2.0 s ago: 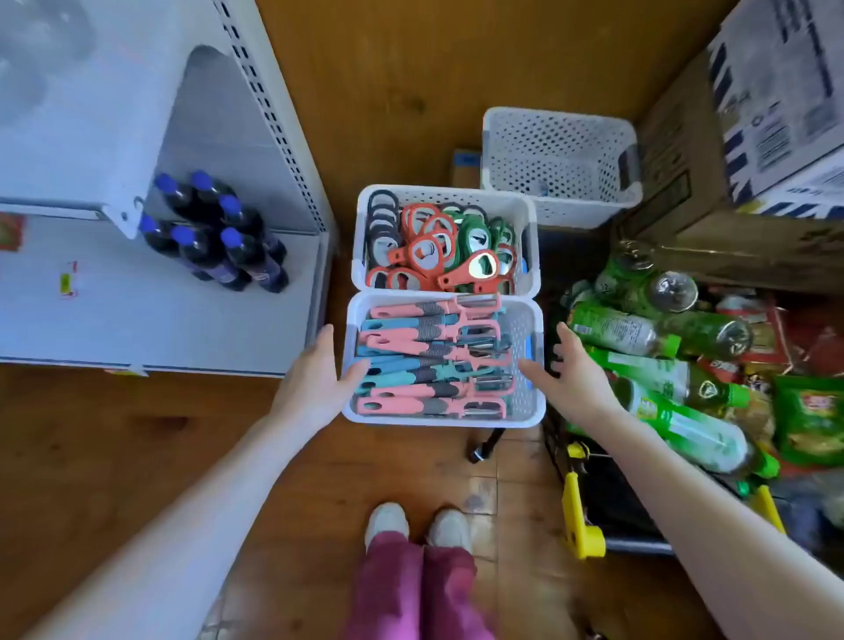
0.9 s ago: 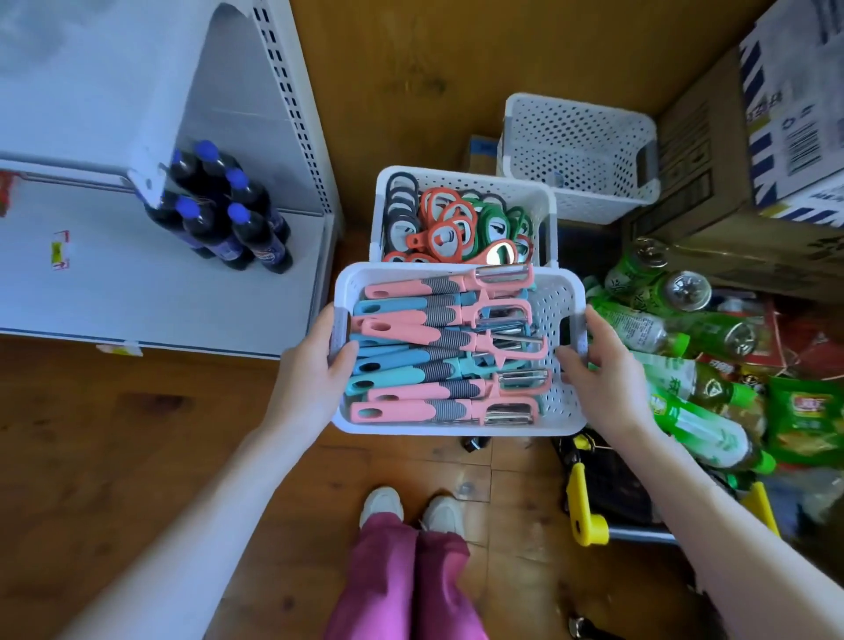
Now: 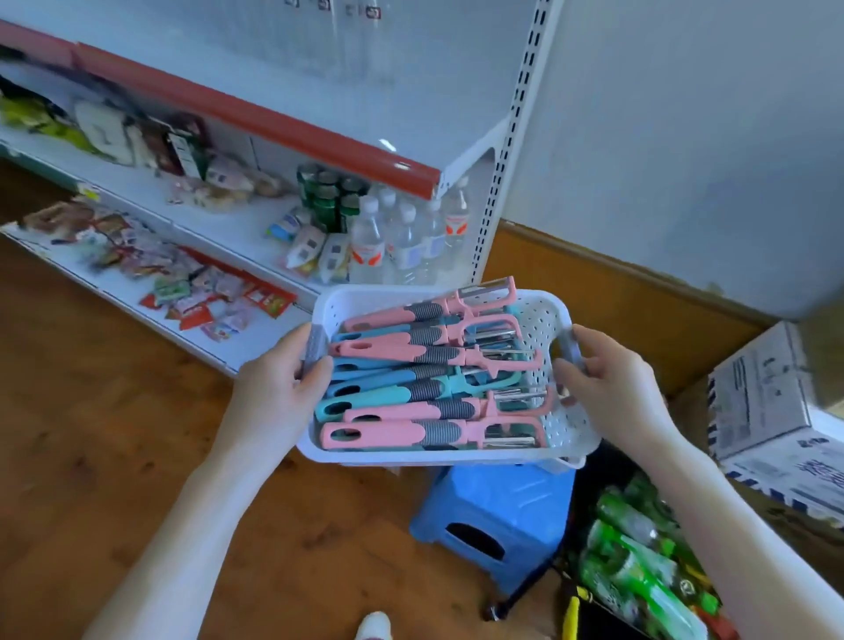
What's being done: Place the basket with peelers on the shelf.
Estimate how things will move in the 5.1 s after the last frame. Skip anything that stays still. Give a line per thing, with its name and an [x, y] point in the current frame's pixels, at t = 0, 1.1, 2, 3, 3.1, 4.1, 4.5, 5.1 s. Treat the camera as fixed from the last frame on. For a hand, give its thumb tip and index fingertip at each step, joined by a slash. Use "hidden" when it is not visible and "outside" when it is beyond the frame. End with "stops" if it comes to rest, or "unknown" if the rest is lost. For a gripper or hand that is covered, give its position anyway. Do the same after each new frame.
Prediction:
white basket of peelers: [446, 375] outside outside outside outside outside outside outside
left hand: [328, 354]/[334, 354] outside outside outside outside outside outside outside
right hand: [557, 359]/[555, 327] outside outside outside outside outside outside outside

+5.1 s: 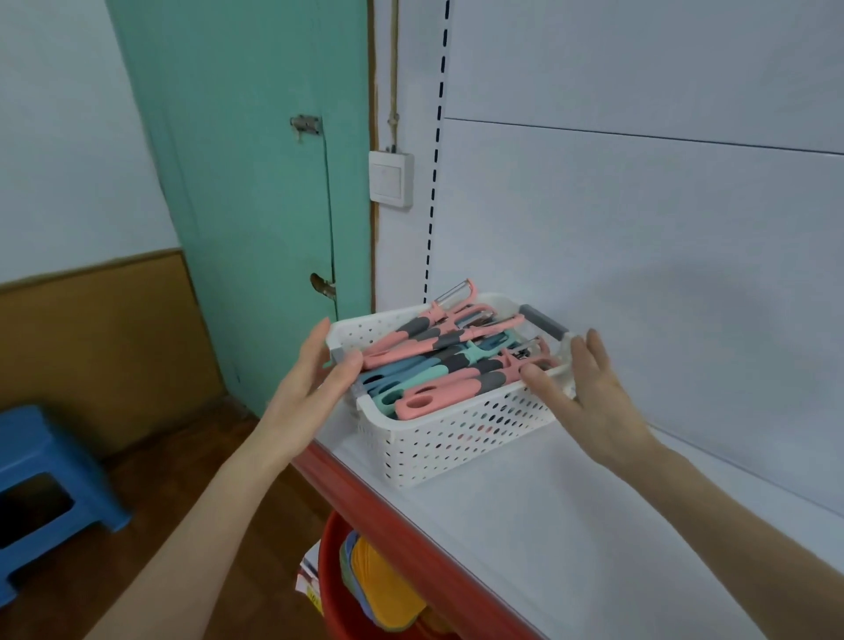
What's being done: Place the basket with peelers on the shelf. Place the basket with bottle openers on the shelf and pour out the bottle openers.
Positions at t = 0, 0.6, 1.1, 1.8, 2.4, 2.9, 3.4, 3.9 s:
white basket of peelers: [455, 387] [450, 374] [439, 377] [528, 419] hidden hidden hidden hidden
left hand: [363, 349]/[335, 306] [395, 390]/[341, 322] [393, 380]/[347, 314] outside unknown
right hand: [522, 370]/[556, 343] [531, 342]/[545, 339] [542, 336]/[563, 314] outside unknown

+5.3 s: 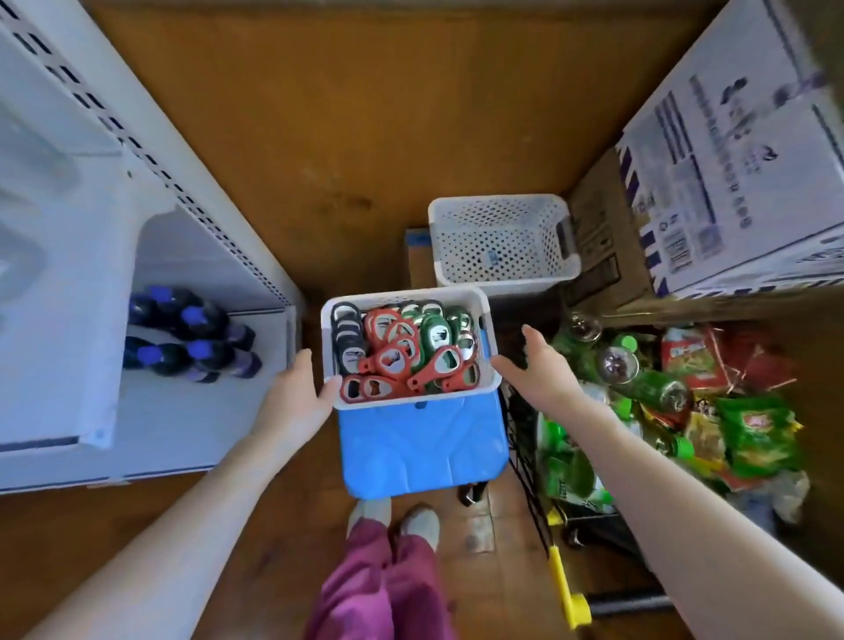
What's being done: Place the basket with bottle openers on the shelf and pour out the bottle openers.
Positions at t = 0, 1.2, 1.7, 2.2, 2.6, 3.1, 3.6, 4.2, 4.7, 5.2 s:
white basket for bottle openers: [409, 346] [420, 357] [466, 328] hidden hidden hidden hidden hidden hidden hidden
pile of red, green and black bottle openers: [405, 351] [412, 360] [450, 338] hidden hidden hidden hidden hidden hidden hidden
left hand: [338, 373]/[314, 352] [321, 354]/[318, 325] [270, 316]/[277, 275] unknown
right hand: [491, 354]/[527, 319] [511, 341]/[510, 322] [642, 303]/[639, 268] unknown

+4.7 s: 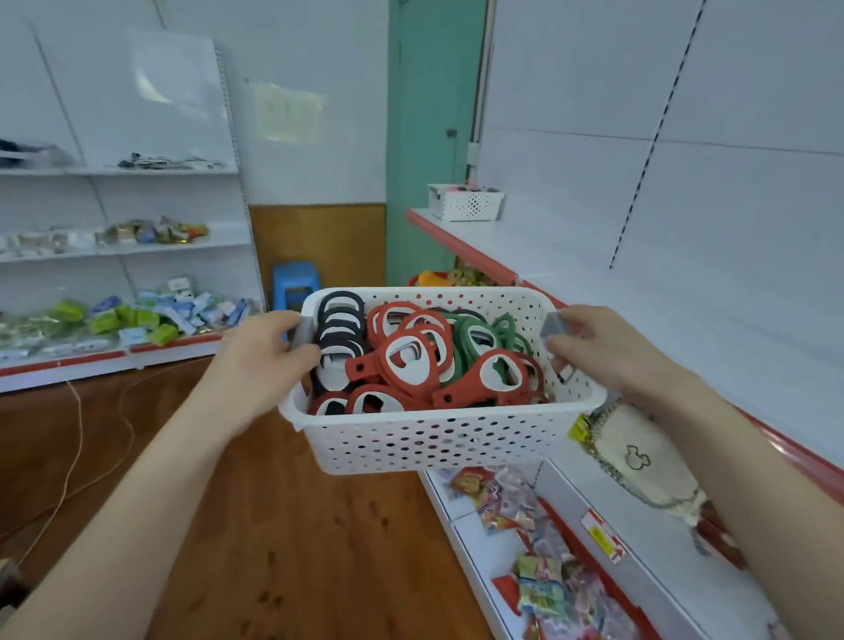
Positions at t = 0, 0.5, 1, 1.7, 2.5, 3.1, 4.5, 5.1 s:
white basket for bottle openers: [438, 379] [447, 260] [448, 216] [495, 201] [492, 215] [486, 211] [491, 203] [505, 199]
pile of red, green and black bottle openers: [425, 359] [442, 247] [446, 206] [490, 194] [487, 209] [485, 206] [490, 202] [510, 195]
left hand: [317, 345]/[322, 342] [381, 237]/[383, 239] [403, 197]/[407, 199] [458, 183]/[460, 185] [460, 193]/[462, 195] [467, 192]/[465, 192] [475, 186]/[474, 176] [499, 196]/[501, 183]
right hand: [551, 338]/[552, 338] [514, 235]/[514, 236] [499, 197]/[500, 197] [535, 187]/[536, 188] [528, 205]/[528, 207] [508, 201]/[523, 199] [520, 203]/[540, 200] [511, 187]/[538, 186]

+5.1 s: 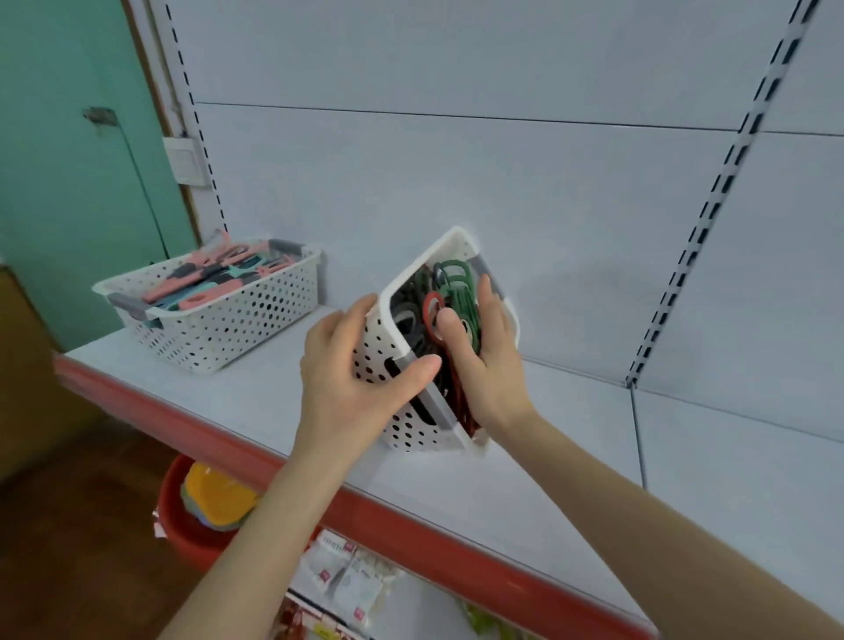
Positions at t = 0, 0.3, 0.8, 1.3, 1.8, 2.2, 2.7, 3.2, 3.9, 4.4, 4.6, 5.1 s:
white basket for bottle openers: [429, 343] [454, 360] [455, 361] [474, 352] [492, 338] [452, 329] [425, 347] [393, 327] [384, 314] [382, 334] [380, 335] [373, 338]
pile of red, green and black bottle openers: [442, 330] [490, 371] [514, 398] [530, 407] [532, 419] [520, 438] [518, 447] [497, 432] [497, 438] [493, 439] [506, 435] [492, 430]
left hand: [437, 363]/[393, 293] [481, 409]/[418, 292] [488, 403]/[428, 292] [481, 390]/[452, 283] [506, 367]/[476, 245] [458, 344]/[427, 235] [428, 362]/[384, 267] [404, 358]/[361, 267] [395, 347]/[352, 255] [392, 364]/[345, 278] [393, 363]/[337, 273] [385, 370]/[331, 283]
right hand: [440, 307]/[480, 270] [488, 332]/[521, 306] [532, 353]/[583, 342] [565, 364]/[620, 342] [570, 361]/[594, 332] [506, 377]/[532, 333] [484, 391]/[504, 344] [451, 385]/[469, 349] [429, 375]/[440, 331] [471, 445]/[454, 380] [481, 510]/[459, 423] [480, 410]/[487, 360]

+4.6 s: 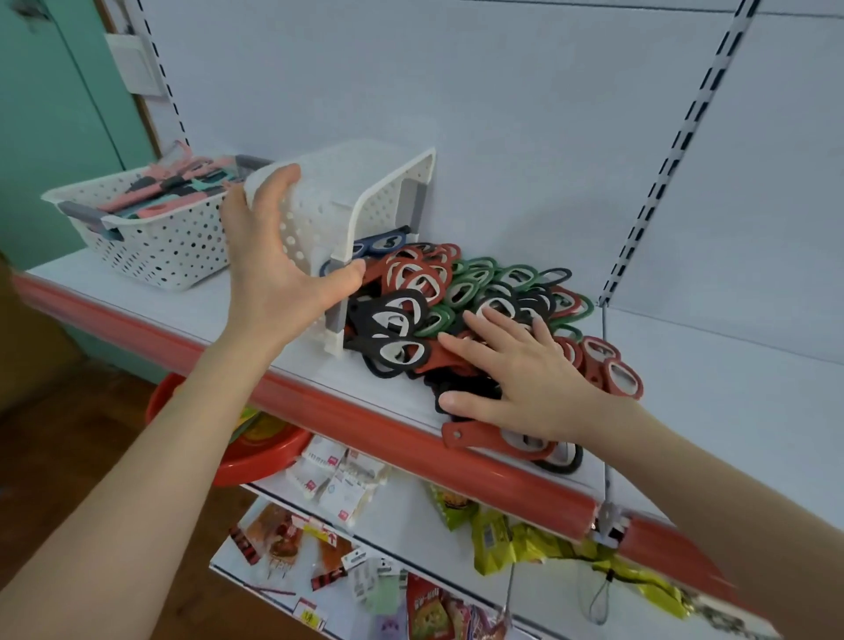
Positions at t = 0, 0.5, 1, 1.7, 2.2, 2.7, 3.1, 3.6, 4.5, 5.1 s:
white basket of peelers: [156, 219] [156, 219] [156, 219] [156, 219] [156, 219] [156, 219] [156, 219] [156, 219] outside outside
white basket for bottle openers: [348, 235] [341, 239] [355, 229] [371, 162] [370, 153] [332, 139] [192, 121] outside outside outside
pile of red, green and black bottle openers: [475, 337] [463, 336] [488, 339] [486, 342] [491, 344] [487, 349] [457, 318] stops
left hand: [362, 263]/[300, 166] [355, 271]/[295, 178] [357, 264]/[309, 159] [355, 209]/[306, 86] [355, 206]/[305, 84] [322, 170]/[245, 59] [80, 114]/[19, 104] outside outside outside
right hand: [447, 398]/[431, 330] [453, 318]/[462, 273] [410, 347]/[416, 294] [425, 322]/[443, 266] [423, 321]/[440, 270] [423, 317]/[439, 270] [397, 269]/[412, 220] [156, 220]/[181, 175] [116, 223]/[143, 220] [147, 211]/[172, 180]

